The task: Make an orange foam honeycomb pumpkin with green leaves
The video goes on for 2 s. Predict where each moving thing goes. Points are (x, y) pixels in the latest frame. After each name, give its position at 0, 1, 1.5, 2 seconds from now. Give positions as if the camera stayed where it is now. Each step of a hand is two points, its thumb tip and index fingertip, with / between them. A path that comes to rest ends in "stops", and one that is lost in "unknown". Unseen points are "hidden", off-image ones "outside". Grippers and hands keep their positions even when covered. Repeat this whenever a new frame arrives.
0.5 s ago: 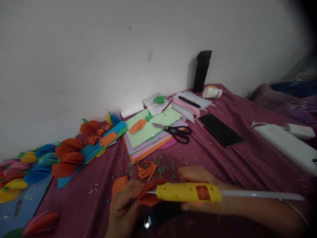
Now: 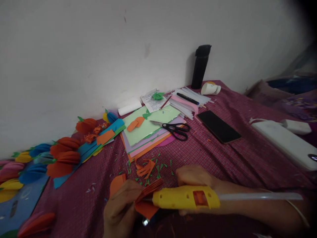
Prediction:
yellow hot glue gun: (187, 198) (187, 198) (187, 184) (188, 183)
folded orange foam stack: (147, 200) (141, 205) hidden hidden
left hand: (145, 203)/(149, 199) (136, 208)/(140, 202) unknown
right hand: (181, 224)/(189, 197) (181, 222)/(187, 194) (178, 199)/(184, 185) (178, 201)/(186, 186)

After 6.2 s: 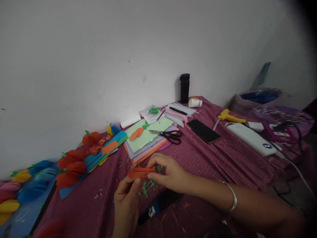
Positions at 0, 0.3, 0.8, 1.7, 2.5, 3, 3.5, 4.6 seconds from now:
folded orange foam stack: (142, 173) (146, 174) (147, 176) (142, 175) (150, 177) (151, 180) (145, 185) (145, 188)
left hand: (142, 177)/(140, 176) (146, 179)/(145, 177) (148, 182)/(148, 183) (139, 176)/(137, 179) (151, 181)/(150, 179) (155, 188)/(157, 179) (147, 185)/(146, 191) (147, 190)/(148, 191)
right hand: (148, 175)/(149, 173) (148, 181)/(149, 176) (151, 177)/(154, 178) (146, 180)/(149, 180) (148, 174)/(153, 175) (148, 177)/(152, 176) (148, 191)/(154, 189) (149, 181)/(152, 182)

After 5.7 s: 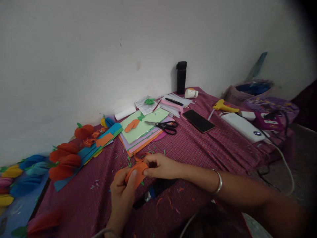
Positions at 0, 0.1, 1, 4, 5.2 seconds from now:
folded orange foam stack: (138, 173) (138, 172) (141, 169) (168, 143) (168, 143)
folded orange foam stack: (118, 176) (118, 176) (118, 176) (186, 152) (188, 153)
left hand: (135, 170)/(137, 174) (135, 170)/(137, 175) (140, 171)/(144, 182) (179, 154)/(181, 154) (180, 155)/(182, 158)
right hand: (142, 176)/(149, 172) (142, 172)/(148, 169) (142, 168)/(149, 167) (183, 153)/(182, 154) (187, 152)/(187, 153)

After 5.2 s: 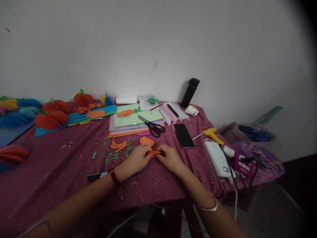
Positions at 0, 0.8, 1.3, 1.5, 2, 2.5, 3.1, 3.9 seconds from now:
folded orange foam stack: (147, 141) (147, 141) (146, 142) (146, 142) (138, 137) (137, 134) (127, 139) (128, 139)
folded orange foam stack: (154, 153) (133, 149) (124, 154) (123, 153) (121, 142) (130, 141) (126, 145) (127, 142)
left hand: (150, 154)/(150, 158) (133, 152)/(131, 152) (122, 152)/(116, 156) (122, 151)/(117, 155) (120, 140)/(119, 144) (129, 141)/(129, 142) (125, 144)/(125, 147) (122, 146)/(123, 151)

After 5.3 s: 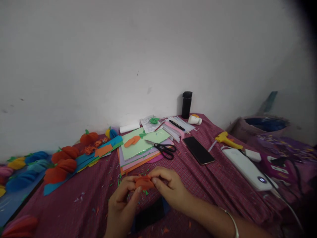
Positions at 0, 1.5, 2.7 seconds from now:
folded orange foam stack: (145, 181) (147, 181) (136, 200)
folded orange foam stack: (145, 184) (146, 184) (137, 206)
left hand: (139, 187)/(140, 193) (140, 189)/(140, 194) (129, 210)/(130, 215)
right hand: (153, 179)/(147, 183) (156, 168)/(149, 173) (145, 199)/(134, 195)

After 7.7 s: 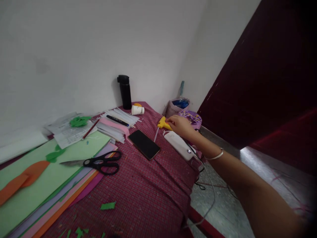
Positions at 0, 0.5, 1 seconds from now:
yellow hot glue gun: (165, 124) (164, 124) (153, 135)
right hand: (168, 124)/(167, 125) (162, 122)/(163, 119) (150, 138)/(147, 149)

